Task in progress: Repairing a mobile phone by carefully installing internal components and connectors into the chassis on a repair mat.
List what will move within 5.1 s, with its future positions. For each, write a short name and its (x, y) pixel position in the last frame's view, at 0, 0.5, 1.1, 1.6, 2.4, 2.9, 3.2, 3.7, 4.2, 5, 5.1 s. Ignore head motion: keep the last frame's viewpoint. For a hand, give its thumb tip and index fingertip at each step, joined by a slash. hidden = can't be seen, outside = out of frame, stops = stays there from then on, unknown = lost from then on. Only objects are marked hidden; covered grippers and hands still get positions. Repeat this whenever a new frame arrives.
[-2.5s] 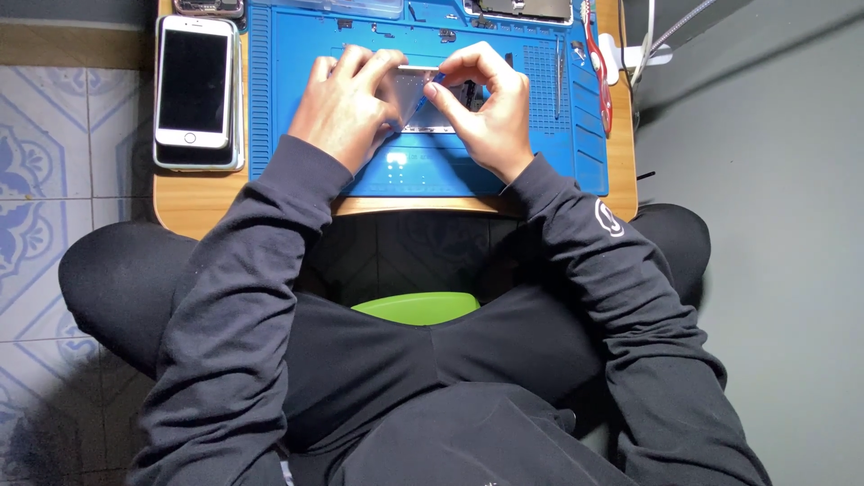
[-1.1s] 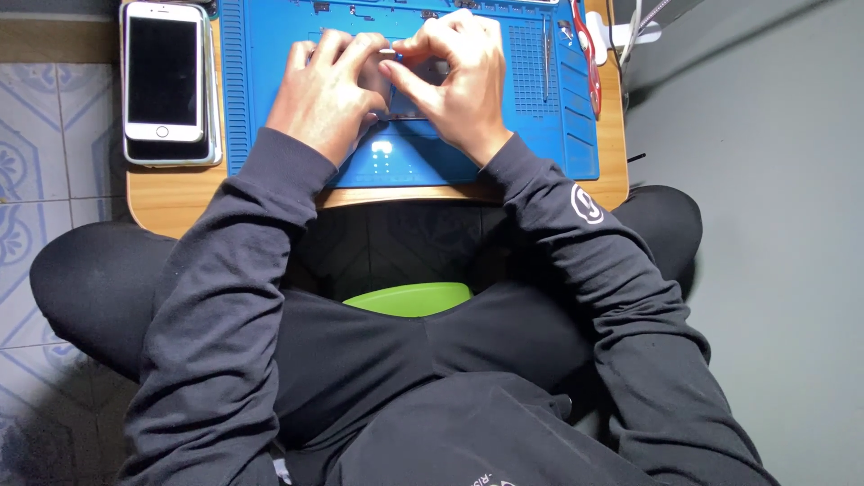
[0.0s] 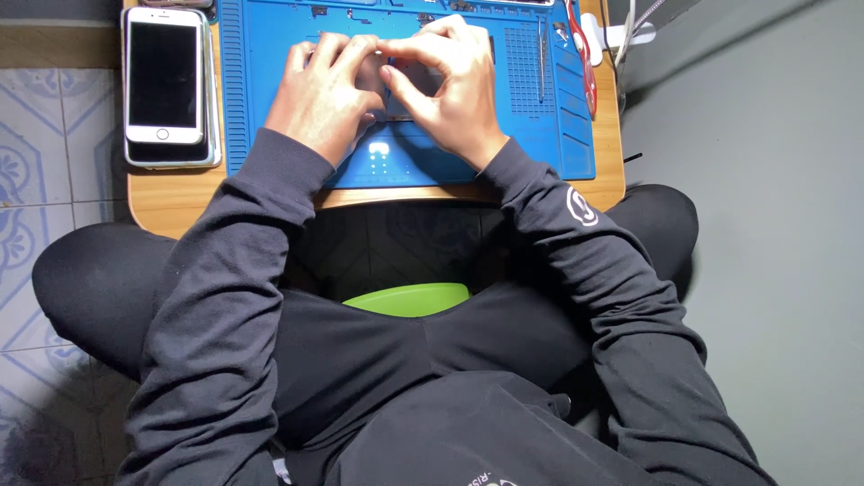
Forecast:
small blue screwdriver: (385, 80) (386, 79) (388, 75) (389, 68) (390, 71) (394, 71) (397, 73) (412, 65) (422, 62) (462, 36) (466, 36)
left hand: (371, 109)/(375, 107) (374, 105)/(373, 111) (375, 105)/(376, 110) (371, 103)/(372, 104) (373, 102)/(378, 108) (371, 106)/(375, 112) (373, 105)/(376, 109) (368, 110)/(369, 108) (367, 109)/(363, 103) (359, 121)/(362, 121) (359, 121)/(362, 122)
right hand: (385, 67)/(384, 45) (381, 67)/(380, 45) (388, 67)/(379, 39) (382, 72)/(376, 43) (384, 73)/(377, 41) (389, 74)/(379, 38) (389, 80)/(381, 46) (409, 59)/(403, 32) (419, 52)/(419, 24) (463, 25)/outside (469, 23)/outside

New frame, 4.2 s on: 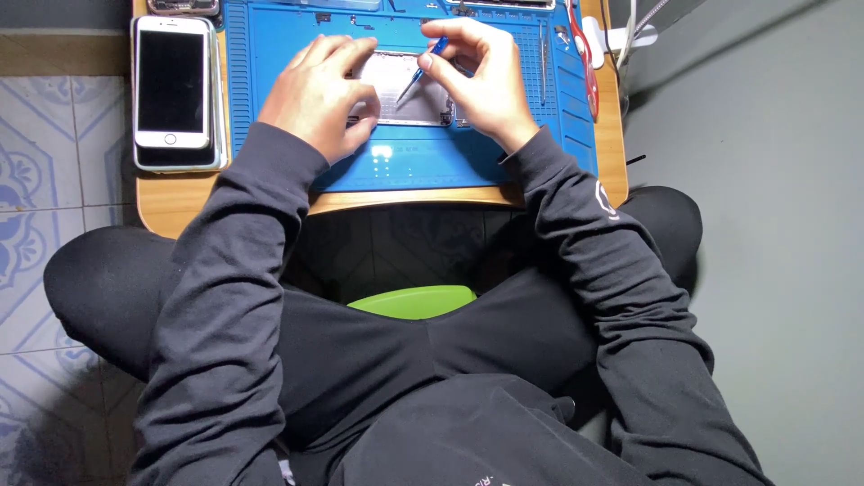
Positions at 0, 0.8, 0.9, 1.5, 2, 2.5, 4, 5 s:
small blue screwdriver: (424, 68) (464, 41) (469, 41) (454, 57) (460, 51) (479, 65) outside outside
left hand: (371, 115)/(367, 109) (363, 126)/(366, 127) (363, 127)/(366, 127) (416, 94)/(414, 85) (413, 89)/(410, 93) (410, 87)/(405, 94) (406, 93)/(399, 91) (402, 81)/(389, 89)
right hand: (421, 58)/(421, 31) (464, 31)/outside (470, 29)/outside (454, 47)/(464, 29) (470, 31)/(474, 20) (479, 27)/(467, 25) outside (533, 19)/(533, 25)

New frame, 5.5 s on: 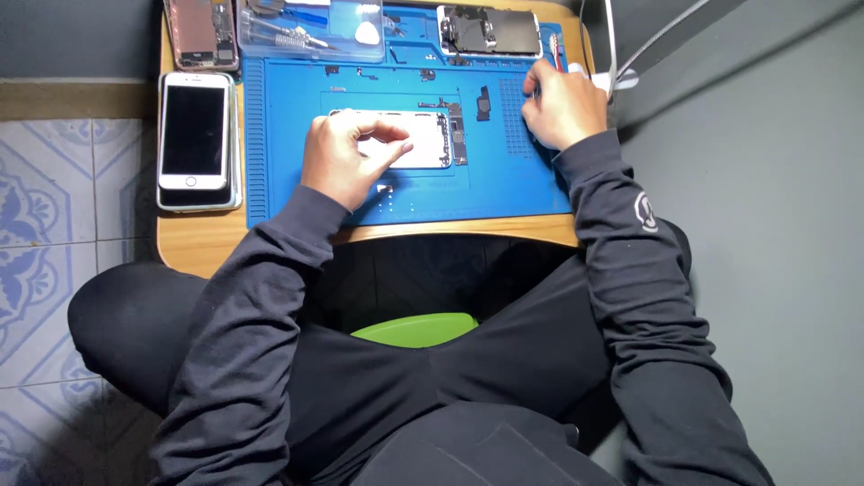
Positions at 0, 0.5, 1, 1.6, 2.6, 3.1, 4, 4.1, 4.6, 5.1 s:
metal tweezers: hidden (524, 79) (514, 87) (481, 112) (475, 114) (476, 114) (479, 120) (479, 126) (461, 137) (465, 31)
left hand: (410, 142)/(405, 140) (411, 136)/(401, 143) (423, 154)/(413, 152) (427, 160)/(420, 155) (431, 160)/(420, 158) (434, 160)/(424, 157) (426, 154)/(418, 150) (422, 148)/(420, 148) (415, 140)/(415, 141) (385, 133)/(379, 131)
right hand: (537, 102)/(532, 94) (538, 73)/(521, 57) (501, 82)/(503, 86) (467, 118)/(468, 116) (459, 119)/(461, 117) (460, 117)/(462, 118) (457, 119)/(454, 128) (455, 126)/(456, 131) (445, 133)/(443, 138) (453, 31)/(449, 37)

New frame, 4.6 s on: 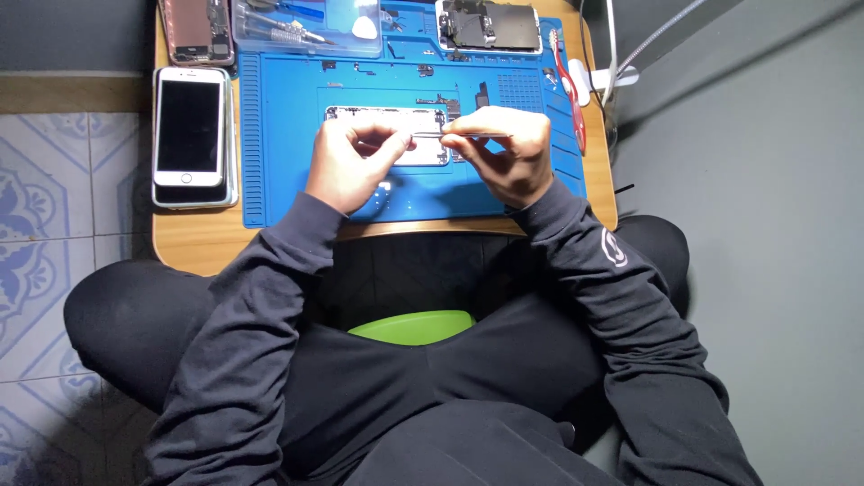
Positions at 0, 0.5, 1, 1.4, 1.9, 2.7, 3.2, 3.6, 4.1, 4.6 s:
metal tweezers: (459, 135) (463, 26) (448, 24) (446, 22) (447, 21) (448, 19) (469, 6) (554, 69) (545, 83) (534, 93)
left hand: (413, 136)/(414, 137) (383, 129)/(377, 127) (389, 139)/(382, 137) (392, 144)/(382, 138) (392, 146)/(381, 139) (393, 147)/(382, 139) (390, 149)/(383, 143) (388, 155)/(382, 159) (389, 155)/(381, 136) (386, 156)/(375, 110)
right hand: (443, 130)/(441, 135) (452, 26)/(448, 32) (432, 24)/(431, 27) (432, 23)/(431, 37) (431, 22)/(432, 36) (432, 23)/(431, 36) (453, 8)/(448, 13) (561, 60)/(543, 61) (545, 89)/(541, 71) (523, 95)/(530, 75)

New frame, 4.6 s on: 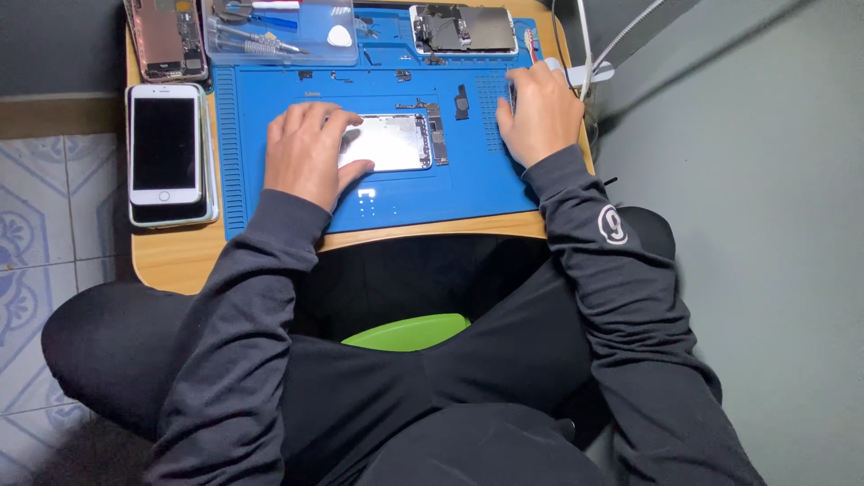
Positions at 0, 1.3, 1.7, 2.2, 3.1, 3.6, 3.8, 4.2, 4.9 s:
small blue screwdriver: (271, 22) (271, 22) (271, 22) (300, 55) (365, 130) (363, 130) (361, 130) (361, 131) (354, 130)
metal tweezers: (512, 94) (493, 106) stops
left hand: (369, 165)/(354, 120) (337, 149)/(353, 101) (336, 150)/(351, 110) (341, 154)/(349, 115) (338, 150)/(354, 109) stops
right hand: (501, 98)/(507, 77) (411, 119)/(412, 103) (323, 29)/(322, 22) unknown

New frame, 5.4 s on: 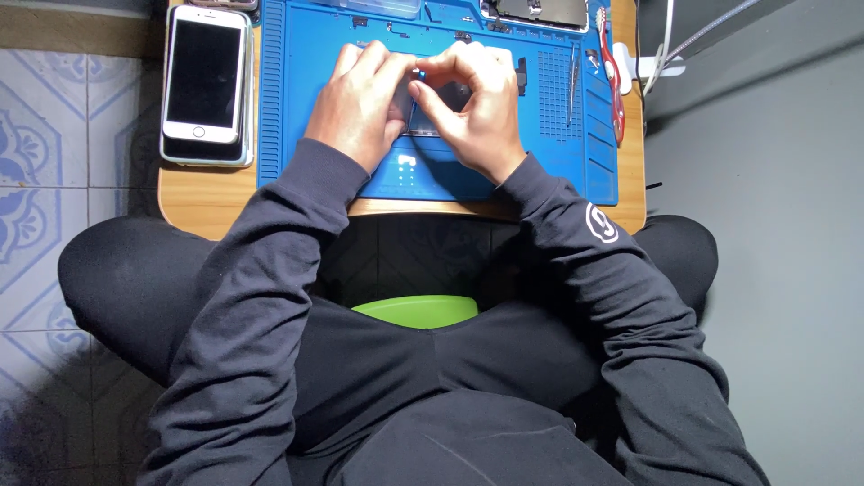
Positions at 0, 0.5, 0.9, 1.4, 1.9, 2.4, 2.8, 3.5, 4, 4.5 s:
small blue screwdriver: (414, 89) (421, 89) (422, 89) (420, 87) (423, 86) (421, 86) (421, 87) (437, 89) (467, 72) (491, 66)
left hand: (388, 103)/(414, 63) (389, 99)/(415, 63) (389, 107)/(409, 58) (389, 104)/(410, 59) (389, 109)/(408, 58) (388, 104)/(408, 62) (390, 101)/(412, 58) (388, 109)/(412, 50) (398, 122)/(408, 69) (393, 118)/(403, 120)
right hand: (411, 83)/(422, 72) (416, 82)/(419, 66) (419, 81)/(417, 57) (418, 84)/(417, 60) (418, 79)/(418, 53) (418, 88)/(412, 60) (417, 88)/(413, 62) (438, 80)/(435, 60) (473, 54)/(476, 36) (497, 49)/(501, 37)

